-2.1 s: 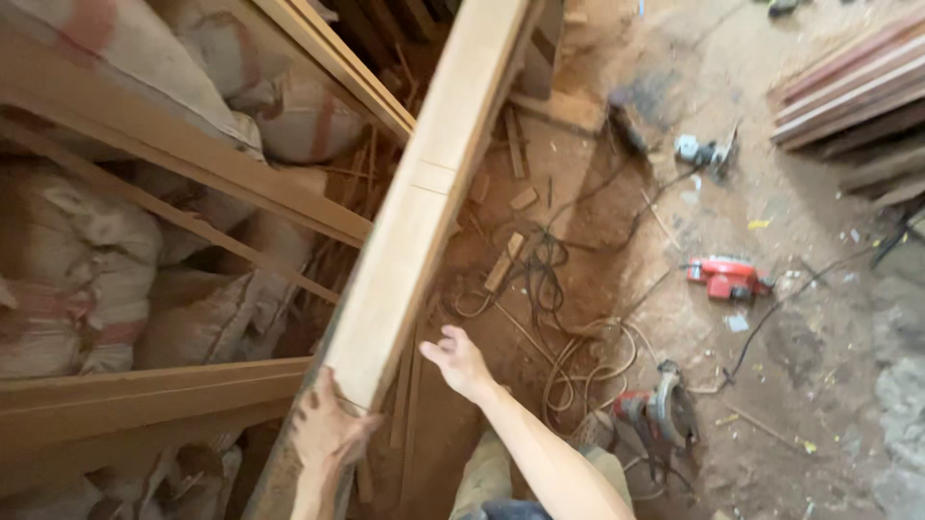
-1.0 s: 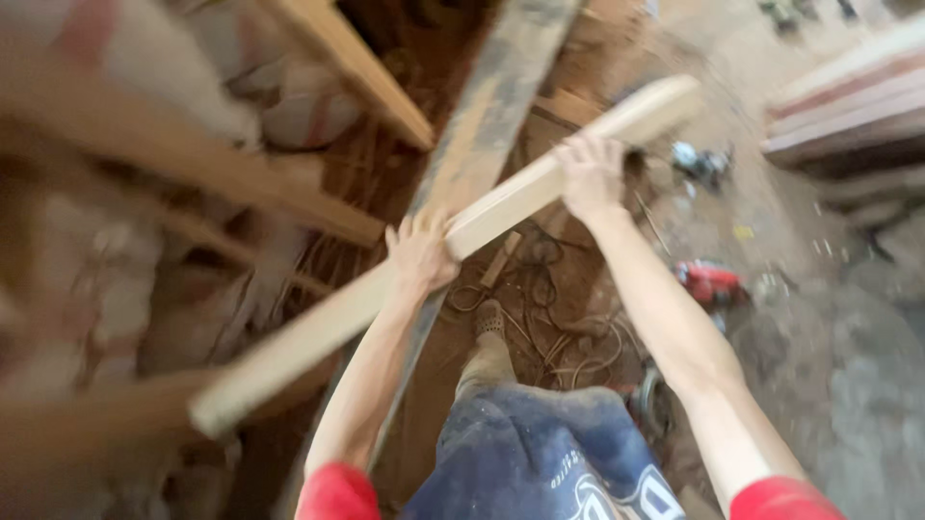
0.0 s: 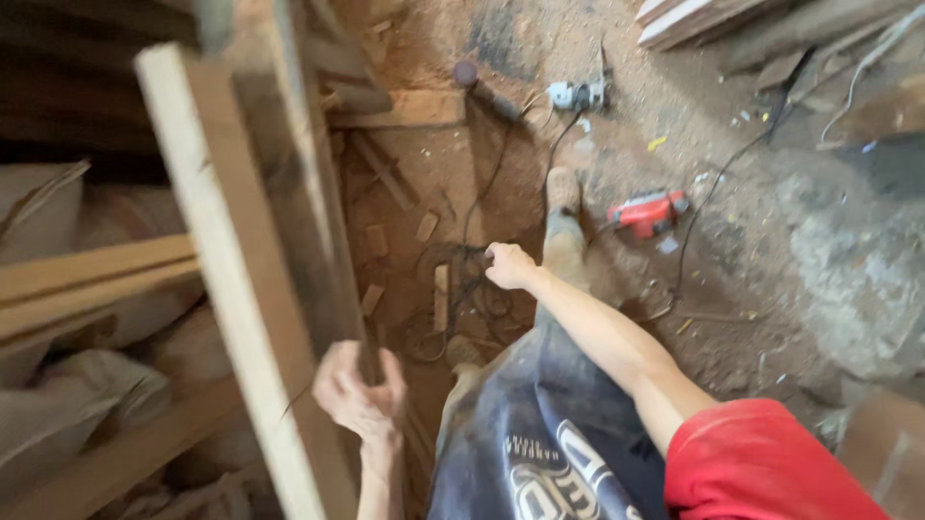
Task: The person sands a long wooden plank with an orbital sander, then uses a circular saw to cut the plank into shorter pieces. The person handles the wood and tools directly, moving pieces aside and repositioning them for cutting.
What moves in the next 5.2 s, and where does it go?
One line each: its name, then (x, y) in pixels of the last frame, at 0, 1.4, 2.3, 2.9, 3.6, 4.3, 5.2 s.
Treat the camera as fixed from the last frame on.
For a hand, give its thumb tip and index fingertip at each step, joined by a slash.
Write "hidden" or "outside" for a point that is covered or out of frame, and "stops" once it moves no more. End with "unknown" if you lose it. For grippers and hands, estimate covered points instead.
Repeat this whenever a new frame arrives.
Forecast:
long pale wooden plank: (267, 332) (267, 332) (267, 332) (321, 335) (370, 372) (363, 355) (356, 356)
grey handheld power router (sander): (577, 94) (597, 182) (432, 366) (414, 365) (298, 395) (269, 218) (316, 410)
left hand: (383, 348)/(350, 348) (553, 230)/(538, 226) (413, 304)/(388, 300) (328, 426)/(254, 413) (349, 442)/(313, 423) (344, 433)/(296, 412) (308, 434)/(288, 408)
right hand: (491, 268)/(489, 253) (597, 204)/(589, 198) (442, 427)/(415, 387) (387, 428)/(387, 378) (260, 430)/(287, 399) (222, 266)/(244, 225) (272, 421)/(272, 404)

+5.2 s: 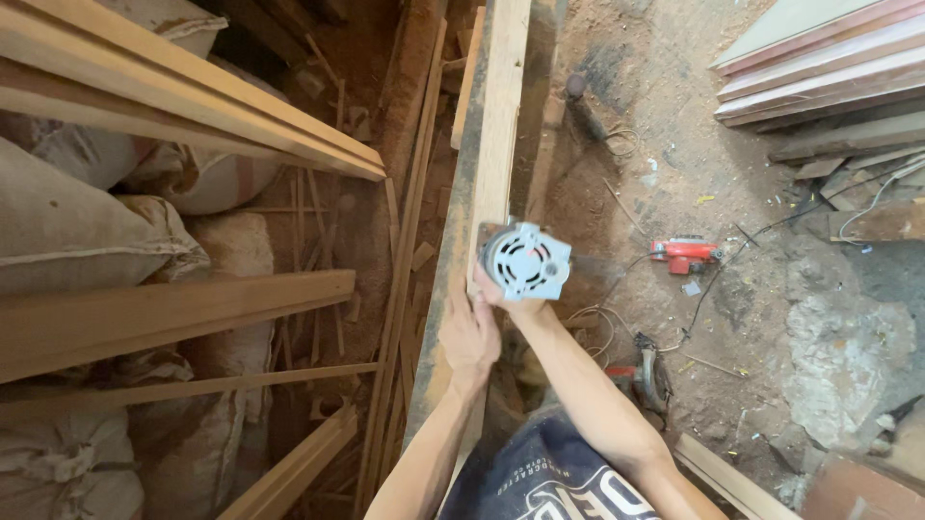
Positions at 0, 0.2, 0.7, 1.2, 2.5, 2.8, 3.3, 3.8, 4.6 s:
long pale wooden plank: (481, 267) (482, 281) (482, 287) (479, 290) (482, 274) (481, 264) (485, 251) (485, 247) (487, 232)
grey handheld power router (sander): (523, 263) (521, 232) (534, 123) (519, 261) (549, 21) (517, 221) (553, 19) outside outside
left hand: (482, 296)/(458, 271) (502, 300)/(456, 270) (493, 324)/(454, 290) (499, 315)/(456, 269) (493, 316)/(453, 273) (497, 291)/(455, 246) (496, 288)/(455, 241) (497, 286)/(456, 239) (494, 287)/(454, 247)
right hand: (476, 262)/(487, 243) (477, 233)/(497, 214) (488, 151)/(523, 127) (467, 253)/(497, 222) (501, 57)/(547, 29) (478, 205)/(493, 174) (503, 43)/(543, 11) outside outside

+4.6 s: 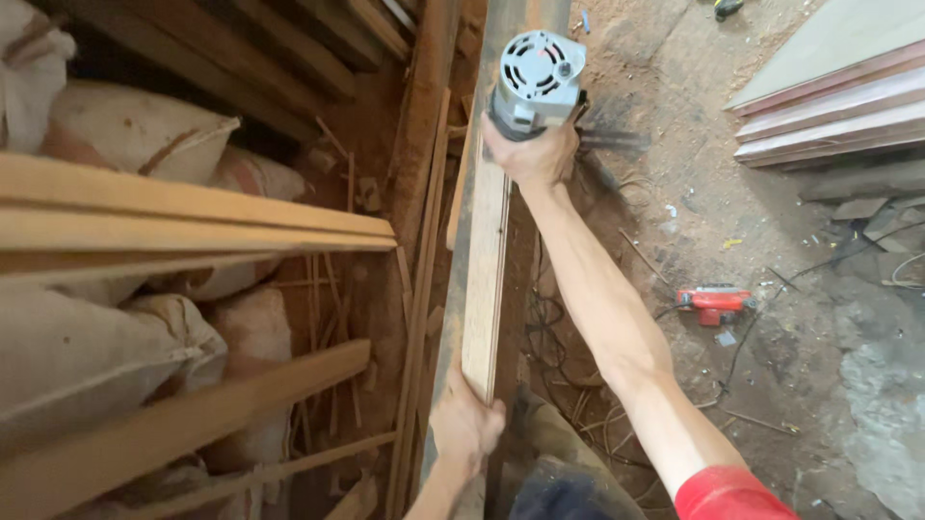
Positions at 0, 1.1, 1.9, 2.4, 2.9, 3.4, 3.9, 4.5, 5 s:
long pale wooden plank: (481, 347) (471, 455) (466, 450) (463, 490) outside outside outside outside outside
grey handheld power router (sander): (536, 85) outside (506, 363) outside outside outside outside outside outside
left hand: (492, 403)/(449, 360) outside outside outside outside outside outside outside outside
right hand: (485, 126)/(532, 90) outside (459, 384)/(491, 360) outside outside outside outside outside outside

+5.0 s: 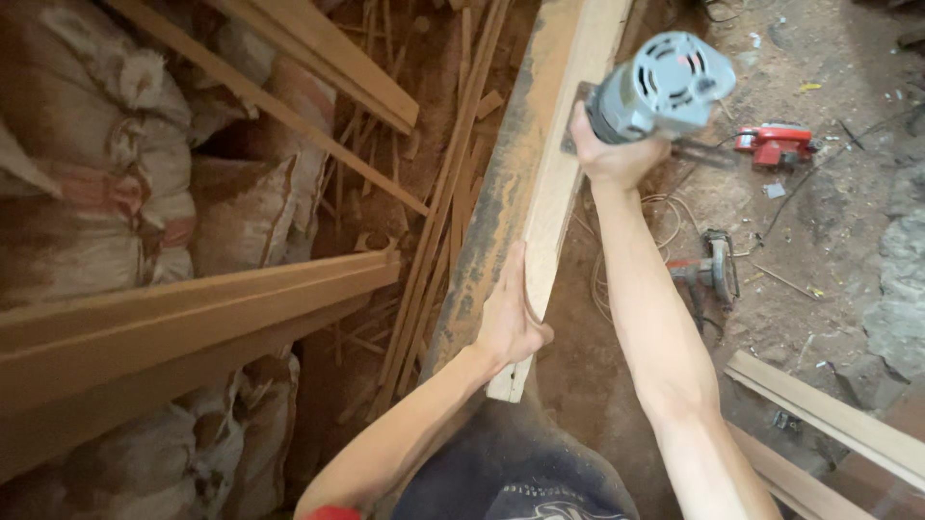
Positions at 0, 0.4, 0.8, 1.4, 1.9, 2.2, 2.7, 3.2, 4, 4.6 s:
long pale wooden plank: (571, 123) (576, 107) (563, 127) (566, 134) (550, 207) (549, 210) (547, 210) (536, 222) (554, 143) (572, 111)
grey handheld power router (sander): (658, 91) (657, 68) (567, 385) (590, 293) (592, 308) (540, 470) (556, 420) (544, 401) (615, 166) (662, 20)
left hand: (545, 329)/(513, 243) (547, 270)/(521, 221) (577, 176)/(545, 96) (576, 166)/(548, 104) (578, 154)/(549, 133) (564, 232)/(537, 166) (561, 228)/(537, 172) (555, 190)/(541, 161) (523, 196)/(535, 168) (560, 252)/(529, 166)
right hand: (580, 105)/(626, 82) (578, 97)/(627, 81) (501, 362)/(543, 328) (525, 261)/(576, 237) (518, 306)/(568, 274) (491, 436)/(533, 398) (503, 398)/(540, 371) (508, 361)/(537, 336) (549, 173)/(579, 149) (588, 49)/(661, 3)

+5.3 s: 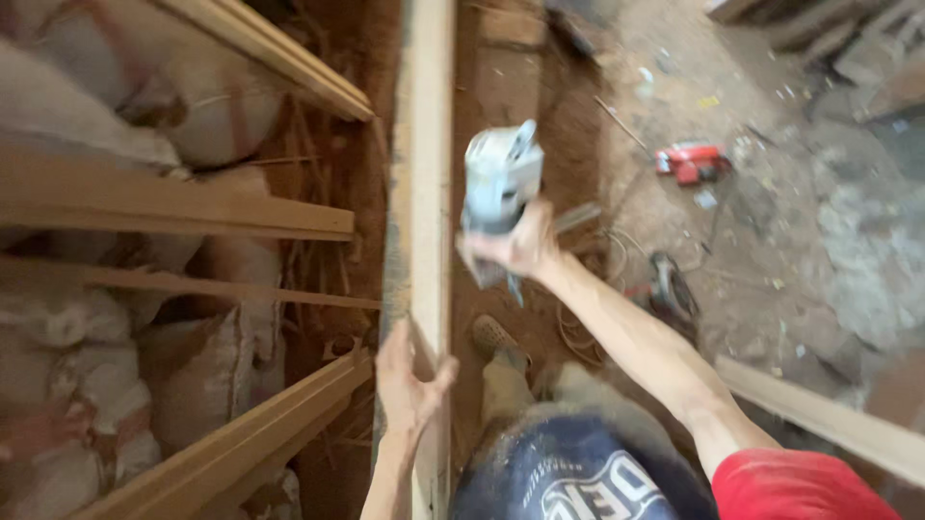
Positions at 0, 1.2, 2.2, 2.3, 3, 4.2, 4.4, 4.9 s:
long pale wooden plank: (431, 217) hidden (441, 159) (441, 159) (455, 227) (174, 255) (140, 261) (155, 257)
grey handheld power router (sander): (502, 185) (620, 145) (587, 157) stops
left hand: (449, 356)/(414, 315) (617, 214)/(606, 221) (587, 235)/(577, 234) (545, 254)/(536, 254) (433, 466)/(457, 483) (139, 258)/(43, 314) (238, 305)/(215, 333) (382, 405)/(377, 411)
right hand: (470, 235)/(483, 199) (604, 153)/(612, 147) (562, 204)/(560, 203) (540, 204)/(535, 201) (416, 199)/(420, 167) (271, 269)/(286, 280) (305, 299)/(315, 303) (105, 473)/(89, 451)

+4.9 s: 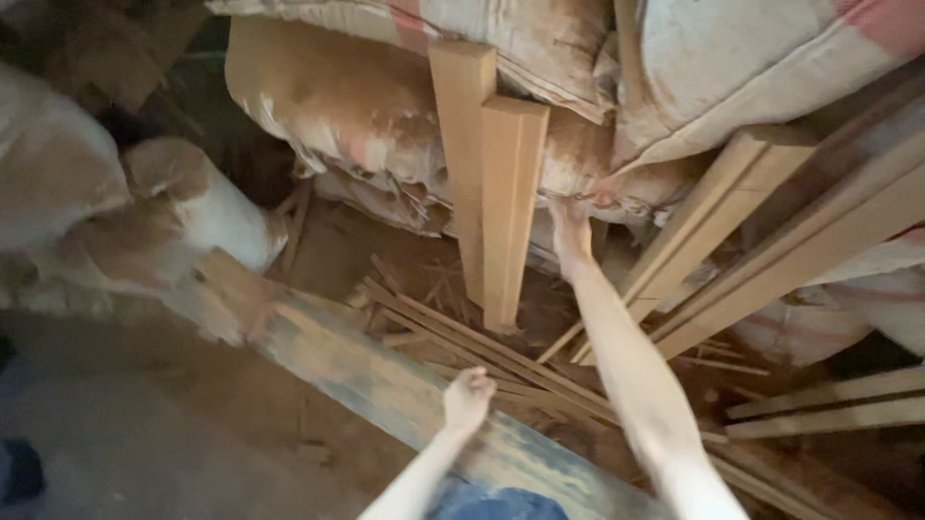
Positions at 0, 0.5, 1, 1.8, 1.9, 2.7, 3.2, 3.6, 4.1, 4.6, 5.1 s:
wide grooved wooden board: (509, 202) (498, 226) (635, 360) (596, 475) (596, 467) (529, 455) (538, 460) (610, 471) (609, 485) hidden hidden
left hand: (490, 380)/(483, 368) (454, 347)/(452, 335) (512, 346)/(510, 284) (609, 504)/(587, 447) (596, 496)/(611, 442) (408, 424)/(442, 373) (404, 433)/(435, 383) (489, 448)/(514, 437) outside outside outside
right hand: (556, 195)/(569, 179) (522, 179)/(534, 182) (815, 514)/(804, 453) (579, 510)/outside (563, 491)/(601, 519) (558, 493)/(577, 515) (554, 490)/outside (529, 517)/outside outside outside outside

